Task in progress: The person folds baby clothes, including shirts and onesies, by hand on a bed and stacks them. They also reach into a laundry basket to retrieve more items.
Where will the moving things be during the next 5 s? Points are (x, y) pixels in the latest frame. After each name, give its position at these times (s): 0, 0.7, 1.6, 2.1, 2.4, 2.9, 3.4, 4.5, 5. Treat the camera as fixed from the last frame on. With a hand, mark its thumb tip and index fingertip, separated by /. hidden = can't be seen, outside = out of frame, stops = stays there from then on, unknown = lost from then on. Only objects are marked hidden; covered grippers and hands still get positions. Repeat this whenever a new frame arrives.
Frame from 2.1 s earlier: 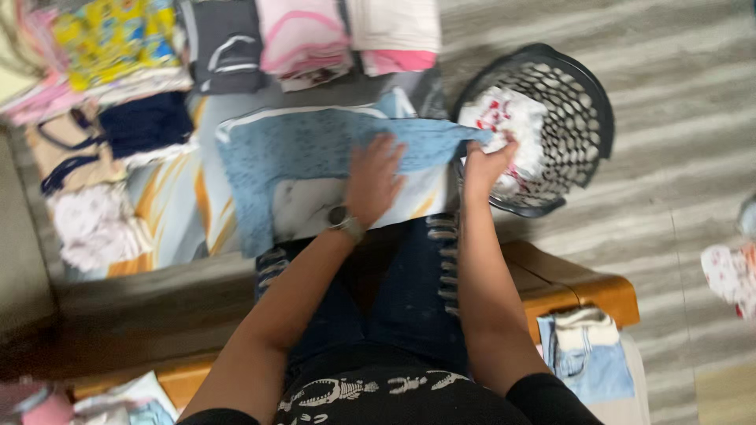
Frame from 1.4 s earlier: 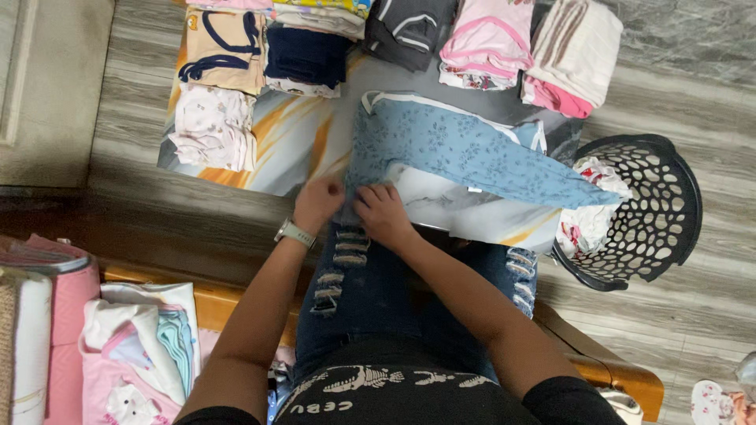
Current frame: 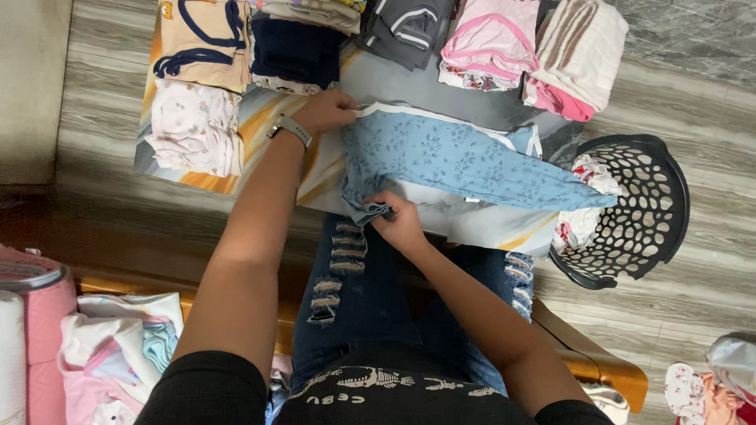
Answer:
blue floral onesie with white trim: (443, 153) (452, 159) (441, 152) (448, 157) (446, 160) (450, 159) (451, 160) (476, 165) (468, 164)
left hand: (355, 118)/(355, 116) (371, 146)/(374, 140) (365, 180)/(360, 176) (367, 191)/(365, 189) (364, 180)/(362, 165) (340, 194)/(336, 171) (355, 137)/(362, 148) (368, 147)/(368, 141) (403, 169)/(410, 145)
right hand: (372, 216)/(367, 203) (379, 221)/(373, 204) (398, 178)/(395, 170) (399, 179)/(398, 176) (397, 159)/(393, 146) (374, 190)/(386, 141) (375, 193)/(379, 194) (449, 140)/(451, 141) (443, 146)/(457, 131)

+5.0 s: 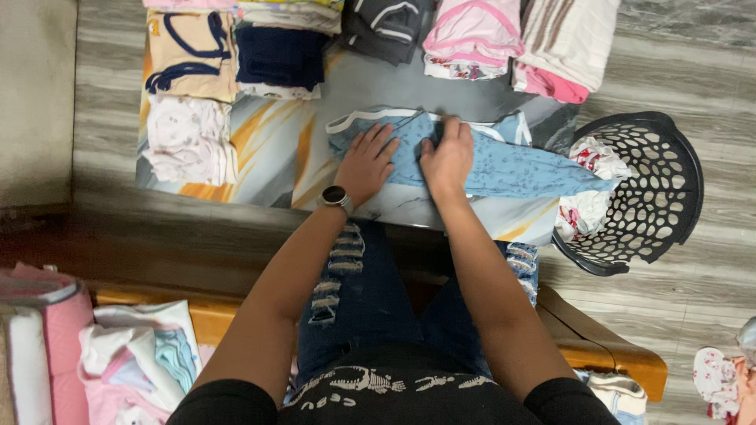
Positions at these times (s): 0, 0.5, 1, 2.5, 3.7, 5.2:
blue floral onesie with white trim: (455, 157) (448, 162) (455, 160) (417, 148) (410, 150) (383, 152)
left hand: (391, 168)/(396, 143) (448, 174)/(456, 154) (443, 183)/(451, 156) (463, 159)/(465, 153) (461, 149)/(455, 139) (349, 143)/(351, 134)
right hand: (428, 141)/(441, 126) (493, 141)/(501, 134) (518, 124)/(521, 117) (505, 194)/(520, 177) (474, 193)/(492, 166) (389, 192)/(397, 172)

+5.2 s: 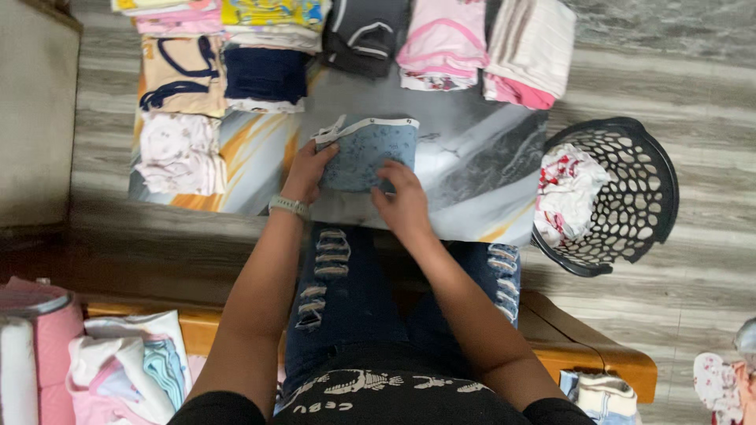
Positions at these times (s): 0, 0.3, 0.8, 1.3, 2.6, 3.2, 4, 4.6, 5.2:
blue floral onesie with white trim: (369, 153) (363, 150) (364, 146) (364, 152) (296, 169) (253, 159) stops
left hand: (337, 146)/(339, 138) (334, 146)/(331, 132) (362, 156)/(353, 126) (384, 210)/(376, 170) (282, 189)/(257, 168) (275, 205)/(271, 195) (286, 214)/(276, 191) (265, 193)/(265, 182) (277, 201)/(272, 183)
right hand: (375, 190)/(382, 171) (387, 183)/(390, 174) (366, 170)/(383, 126) (397, 174)/(416, 156) (318, 188)/(335, 160) (307, 178)/(305, 168) (317, 171)/(320, 167) (315, 179)/(313, 178) (299, 173)/(300, 153)

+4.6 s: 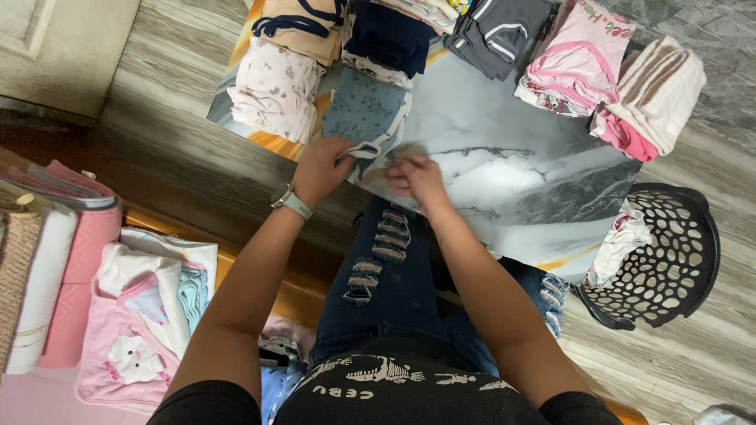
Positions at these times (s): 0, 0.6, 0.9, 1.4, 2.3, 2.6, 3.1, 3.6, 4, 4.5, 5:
blue floral onesie with white trim: (366, 118) (362, 119) (364, 115) (341, 132) stops
white cat-print baby T-shirt with pink collar: (618, 248) (618, 248) (618, 248) (618, 248) (544, 246) (538, 249) (609, 268) (652, 293) (545, 210) (494, 201) (513, 209)
left hand: (351, 158)/(355, 148) (358, 170)/(359, 151) (366, 170)/(353, 131) (490, 234)/(504, 210) (558, 277)/(564, 272) (557, 275)/(563, 272) (579, 279)/(597, 258) (550, 235)/(556, 225) (513, 155)/(516, 128) (424, 231)/(432, 227) (496, 271)/(509, 239)
right hand: (400, 160)/(394, 158) (388, 150)/(397, 131) (365, 160)/(376, 120) (532, 231)/(544, 222) (523, 256)/(540, 255) (529, 262)/(534, 256) (608, 285)/(615, 286) outside (713, 285)/(735, 251) (477, 287)/(494, 258) (512, 249)/(513, 238)

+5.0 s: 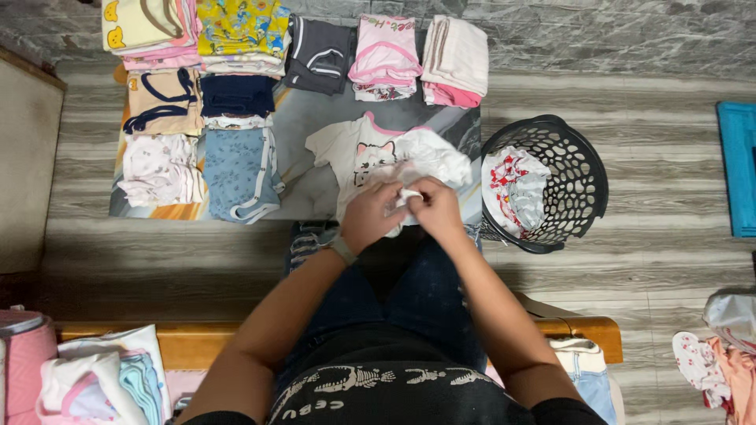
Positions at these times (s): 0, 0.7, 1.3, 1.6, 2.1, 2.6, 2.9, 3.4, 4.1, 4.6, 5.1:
white cat-print baby T-shirt with pink collar: (396, 165) (400, 174) (402, 172) (427, 69) (399, 135) (385, 176) (385, 176) (376, 169) (384, 162) (382, 178) (396, 184)
left hand: (404, 219)/(400, 188) (318, 177)/(328, 165) (319, 159)/(334, 147) (308, 152)/(319, 127) (296, 135)/(306, 112) (327, 223)/(327, 212) (327, 166)/(330, 177) (290, 153)/(294, 165) (274, 119)/(276, 140) (311, 193)/(282, 175) (427, 146)/(431, 137)
right hand: (414, 198)/(411, 189) (493, 164)/(486, 161) (496, 153)/(494, 142) (518, 143)/(518, 123) (510, 128)/(515, 111) (453, 226)/(451, 213) (441, 162)/(452, 168) (483, 154)/(478, 151) (495, 132)/(497, 135) (450, 195)/(455, 196) (447, 204)/(454, 203)

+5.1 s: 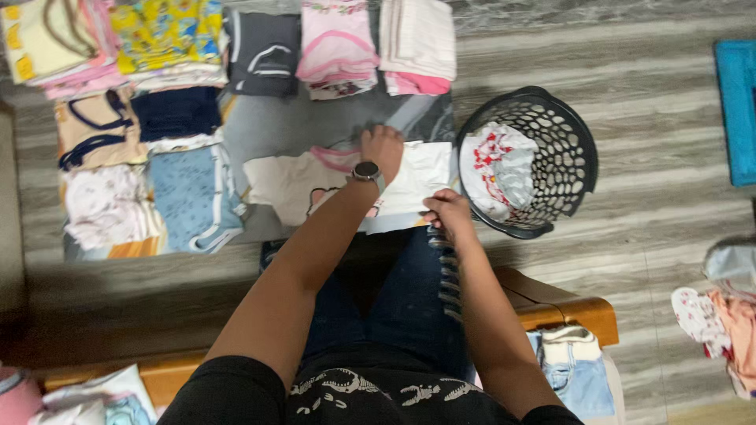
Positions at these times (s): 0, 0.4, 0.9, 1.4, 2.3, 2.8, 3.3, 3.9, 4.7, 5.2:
white cat-print baby T-shirt with pink collar: (366, 189) (369, 184) (344, 164) (332, 193) (340, 80) (353, 159) (352, 164) (356, 165) (353, 156) (341, 162)
left hand: (396, 142)/(400, 131) (378, 151)/(380, 142) (308, 162)/(307, 144) (211, 184)/(203, 169) (227, 99)/(203, 65) (296, 208)/(280, 190) (286, 215)/(275, 192) (343, 208)/(320, 180) (273, 192)/(304, 199) (290, 205)/(277, 189)
right hand: (425, 201)/(432, 198) (428, 192)/(433, 189) (396, 179)/(412, 158) (465, 187)/(457, 163) (461, 97)/(493, 52) (421, 195)/(444, 177) (424, 197)/(442, 179) (375, 208)/(406, 173) (332, 201)/(320, 197) (331, 219)/(318, 213)

